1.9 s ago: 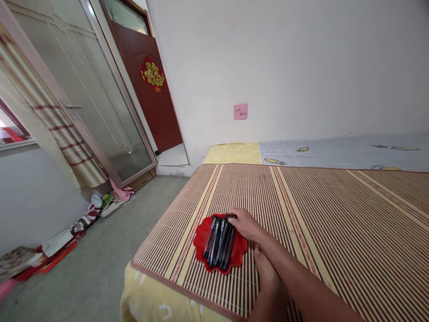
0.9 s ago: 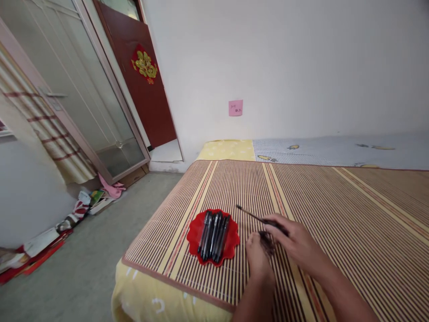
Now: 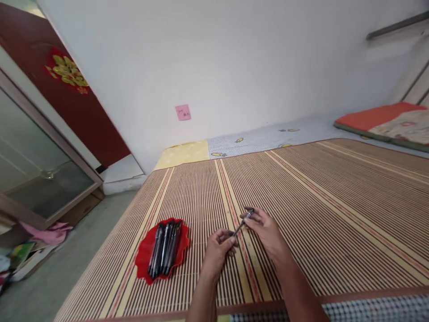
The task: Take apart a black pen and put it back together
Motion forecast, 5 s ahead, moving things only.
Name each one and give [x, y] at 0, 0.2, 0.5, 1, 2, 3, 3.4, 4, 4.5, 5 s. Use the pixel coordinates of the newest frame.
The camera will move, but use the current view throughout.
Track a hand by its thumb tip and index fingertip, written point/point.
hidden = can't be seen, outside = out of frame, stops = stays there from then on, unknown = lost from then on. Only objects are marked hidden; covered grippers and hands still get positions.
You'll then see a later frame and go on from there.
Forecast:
black pen barrel: [240, 226] [242, 225] [237, 241] [228, 242] [221, 234] [200, 230] [200, 230] [203, 227] [222, 235] [226, 239]
pen cap: [249, 214] [248, 212] [240, 218] [229, 219] [251, 211] [202, 206] stops
left hand: [237, 236]/[232, 237] [241, 239]/[236, 241] [235, 235]/[237, 240] [229, 231]/[230, 231] [221, 228]/[221, 232] [203, 228]/[206, 235] [203, 228]/[206, 236] [204, 226]/[207, 232] [229, 233]/[226, 233] [230, 238]/[230, 235]
right hand: [244, 217]/[245, 209] [244, 216]/[243, 209] [239, 219]/[236, 212] [233, 224]/[228, 225] [246, 215]/[247, 214] [198, 213]/[200, 208] [201, 212]/[202, 209] [204, 211]/[203, 211] [226, 226]/[226, 224] [230, 221]/[233, 226]

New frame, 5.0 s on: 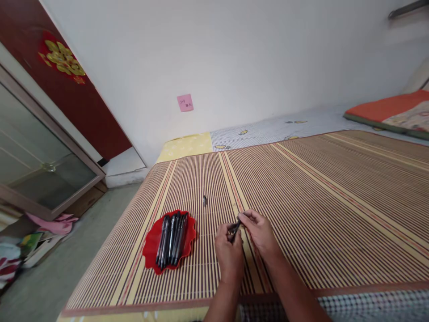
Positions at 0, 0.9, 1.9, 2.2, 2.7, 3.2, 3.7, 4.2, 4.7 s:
thin pen ink refill: hidden hidden hidden hidden hidden [246, 219] [245, 218] [281, 208] [247, 218]
small pen tip piece: hidden hidden hidden hidden [240, 216] [253, 208] [249, 209] [296, 201] [258, 202]
left hand: [237, 230]/[237, 228] [232, 228]/[236, 231] [230, 229]/[233, 231] [233, 229]/[235, 230] [232, 229]/[239, 232] [236, 231]/[243, 236] [236, 230]/[241, 240] [239, 234]/[240, 240] [242, 229]/[241, 236]
right hand: [238, 213]/[240, 218] [235, 215]/[236, 219] [237, 214]/[237, 218] [237, 214]/[235, 216] [240, 213]/[237, 211] [252, 207]/[250, 205] [249, 209]/[247, 207] [290, 198]/[293, 201] [255, 202]/[255, 201]

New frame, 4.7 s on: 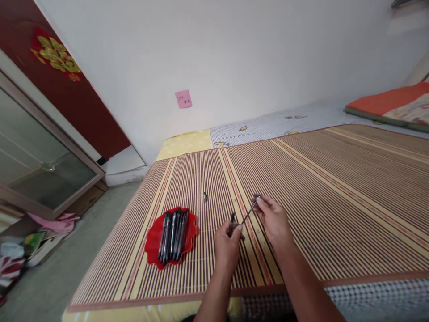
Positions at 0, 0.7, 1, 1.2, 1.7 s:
thin pen ink refill: [248, 214] [245, 214] [248, 213] [244, 221] hidden
small pen tip piece: [258, 198] [253, 199] [254, 198] [245, 204] hidden
left hand: [242, 225]/[242, 231] [241, 223]/[239, 228] [238, 220]/[240, 228] [229, 218]/[234, 222] [229, 225]/[230, 216]
right hand: [255, 197]/[255, 196] [254, 200]/[251, 197] [254, 198]/[253, 197] [244, 204]/[244, 203] [227, 216]/[228, 216]

